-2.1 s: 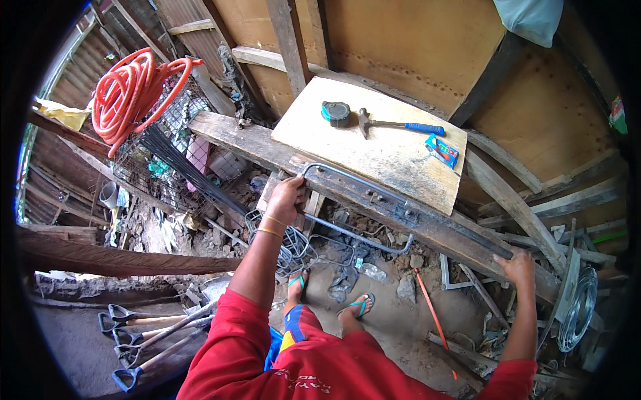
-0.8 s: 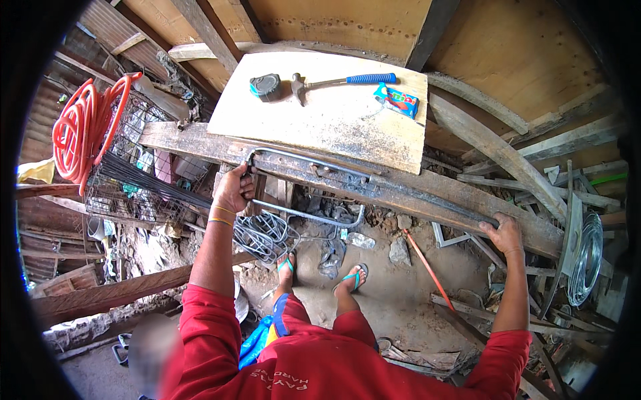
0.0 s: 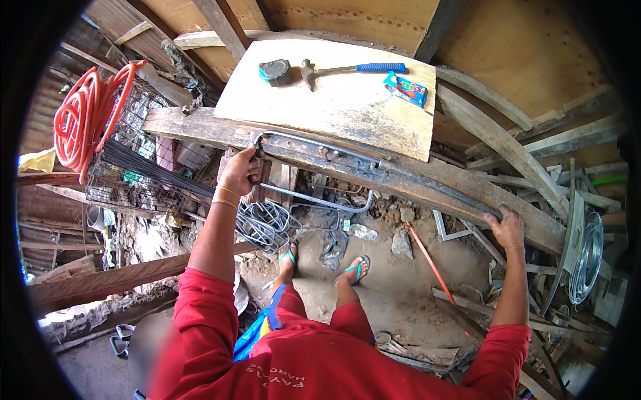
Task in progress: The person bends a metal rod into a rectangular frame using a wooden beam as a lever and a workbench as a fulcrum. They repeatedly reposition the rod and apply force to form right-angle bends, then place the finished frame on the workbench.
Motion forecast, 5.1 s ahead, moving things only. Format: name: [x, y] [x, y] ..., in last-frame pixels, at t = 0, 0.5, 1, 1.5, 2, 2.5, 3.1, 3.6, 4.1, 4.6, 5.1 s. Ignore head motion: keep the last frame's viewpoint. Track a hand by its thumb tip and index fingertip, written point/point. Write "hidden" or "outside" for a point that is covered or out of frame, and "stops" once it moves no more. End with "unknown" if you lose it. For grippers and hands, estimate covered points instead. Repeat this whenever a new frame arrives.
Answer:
bent rectangular rebar frame: [302, 140] [306, 138] [322, 122] [309, 143] [309, 143] [309, 143] [308, 143] [286, 133] [264, 169] [309, 203] [310, 200]
metal bending pipe: [443, 189] [444, 184] [417, 229] [408, 236] [410, 242] [351, 237] [353, 247] [353, 291] [428, 237] [471, 186] [439, 240]
left hand: [253, 147]/[259, 155] [253, 143]/[256, 152] [261, 130]/[264, 135] [377, 270]/[387, 272] [432, 285]/[423, 294] [330, 291]/[321, 296] [251, 159]/[256, 165] [249, 135]/[257, 139] [235, 190]/[250, 209] [305, 227]/[307, 240] [303, 224]/[307, 241]
right hand: [487, 215]/[500, 211] [494, 207]/[499, 208] [435, 294]/[439, 304] [424, 301]/[427, 309] [414, 320]/[417, 322] [295, 311]/[295, 312] [308, 314]/[314, 315] [323, 360]/[328, 356] [437, 327]/[449, 328] [521, 228]/[532, 216] [462, 302]/[468, 300]

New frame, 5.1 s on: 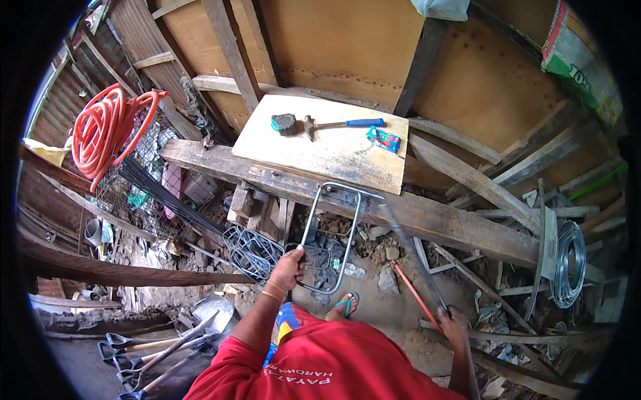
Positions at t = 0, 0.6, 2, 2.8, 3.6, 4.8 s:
metal bending pipe: [415, 260] [396, 250] [426, 241] [427, 237] [427, 234] [419, 223]
right hand: [440, 310]/[447, 310] [441, 291]/[447, 300] [466, 271]/[474, 274] [470, 264]/[475, 263] [470, 257]/[476, 256] [462, 253]/[469, 247]

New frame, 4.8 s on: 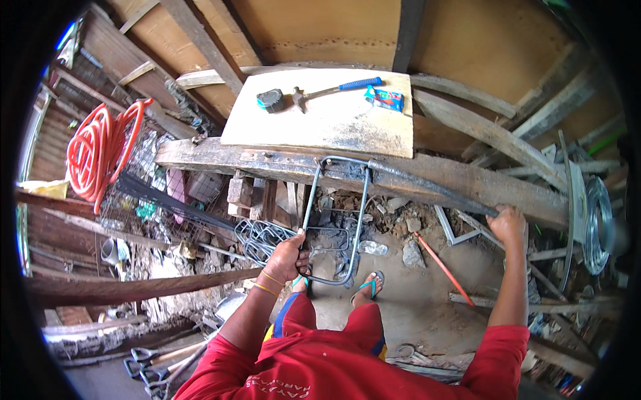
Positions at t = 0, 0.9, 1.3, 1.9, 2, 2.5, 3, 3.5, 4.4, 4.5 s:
bent rectangular rebar frame: [309, 205] [308, 214] [308, 215] [308, 215] [308, 215] [307, 213] [310, 207] [309, 205] [216, 260] [248, 262]
metal bending pipe: [439, 189] [406, 236] [400, 240] [345, 246] [346, 245] [378, 299] [403, 255] [397, 253] [405, 258] [408, 267]
left hand: [302, 233]/[302, 246] [302, 259]/[317, 265] [427, 295]/[424, 307] [338, 306]/[326, 315] [336, 305]/[327, 313] [298, 264]/[310, 263] [306, 235]/[306, 248] [306, 234]/[305, 245] [243, 279]/[243, 281] [250, 283]/[243, 290]
right hand: [491, 219]/[497, 211] [412, 313]/[424, 310] [407, 326]/[412, 321] [312, 321]/[316, 322] [308, 320]/[311, 320] [347, 371]/[352, 371] [422, 314]/[430, 318] [422, 304]/[434, 304] [442, 305]/[449, 301] [445, 303]/[452, 300]

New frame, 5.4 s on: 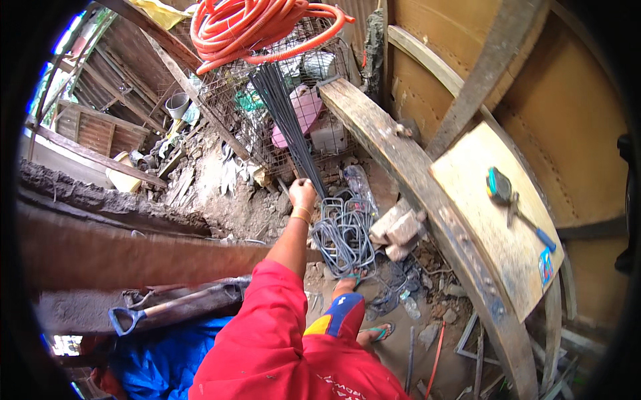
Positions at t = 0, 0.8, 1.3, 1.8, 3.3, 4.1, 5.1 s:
metal bending pipe: [410, 360] [403, 361] [386, 357] [375, 375] [463, 358] [475, 364] [504, 344]
long rebar rod: hidden [267, 118] [290, 93] [425, 191] [449, 217] [438, 216] [435, 215]
left hand: [309, 180]/[309, 182] [281, 130]/[275, 130] [291, 77]/[291, 85] [368, 80]/[369, 88] [439, 196]/[443, 191] [426, 191]/[425, 180] [427, 191]/[427, 180]
right hand: [425, 372]/[429, 373] [401, 375]/[405, 376] [367, 394]/[369, 396] [346, 394]/outside [419, 391]/[403, 394] outside [521, 372]/[523, 376]

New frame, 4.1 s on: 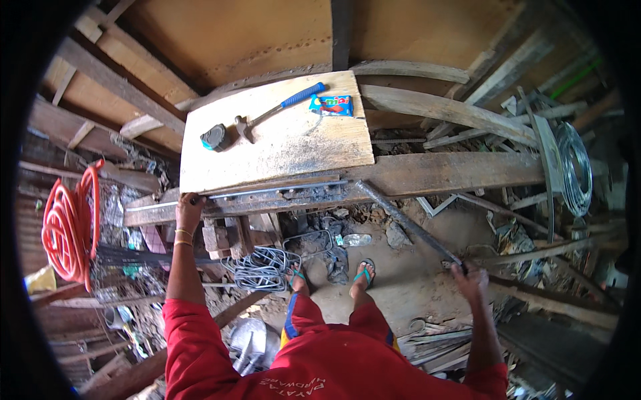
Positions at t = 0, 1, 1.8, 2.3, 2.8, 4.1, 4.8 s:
metal bending pipe: [413, 226] [413, 182] [404, 185] [388, 175] [375, 236] [378, 237] [330, 258]
long rebar rod: [240, 194] [235, 198] [226, 193] stops
left hand: [203, 201]/[197, 196] [199, 202]/[193, 198] [244, 221]/[238, 212] [449, 200]/[453, 181] [404, 298]/[412, 290] [415, 284]/[410, 296] [302, 292]/[299, 293]
right hand: [453, 267]/[462, 270] [463, 176]/[475, 173] [457, 188]/[470, 185] [464, 177]/[465, 176] [412, 301]/[420, 302] [410, 321]/[416, 321] [305, 328]/[308, 335]

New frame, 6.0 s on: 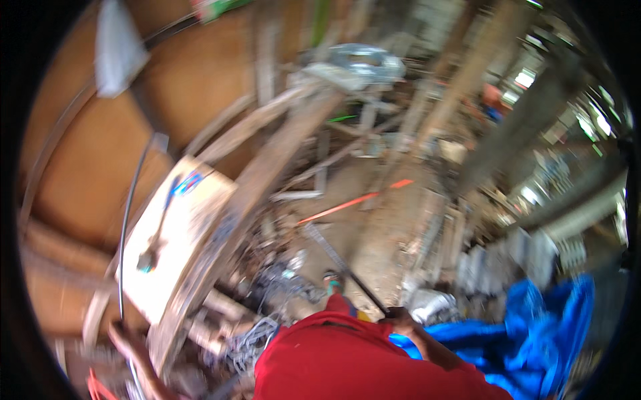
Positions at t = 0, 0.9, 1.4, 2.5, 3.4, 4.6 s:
metal bending pipe: [349, 272] [317, 280] [318, 283] [296, 259] [260, 162] [267, 182]
long rebar rod: [121, 275] [125, 374] [134, 374] [246, 299] [218, 224] [225, 231]
right hand: [382, 325]/[379, 321] [370, 273]/[389, 265] [370, 278]/[389, 270] [340, 228]/[349, 217] [290, 130]/[289, 118] [293, 147]/[294, 139]

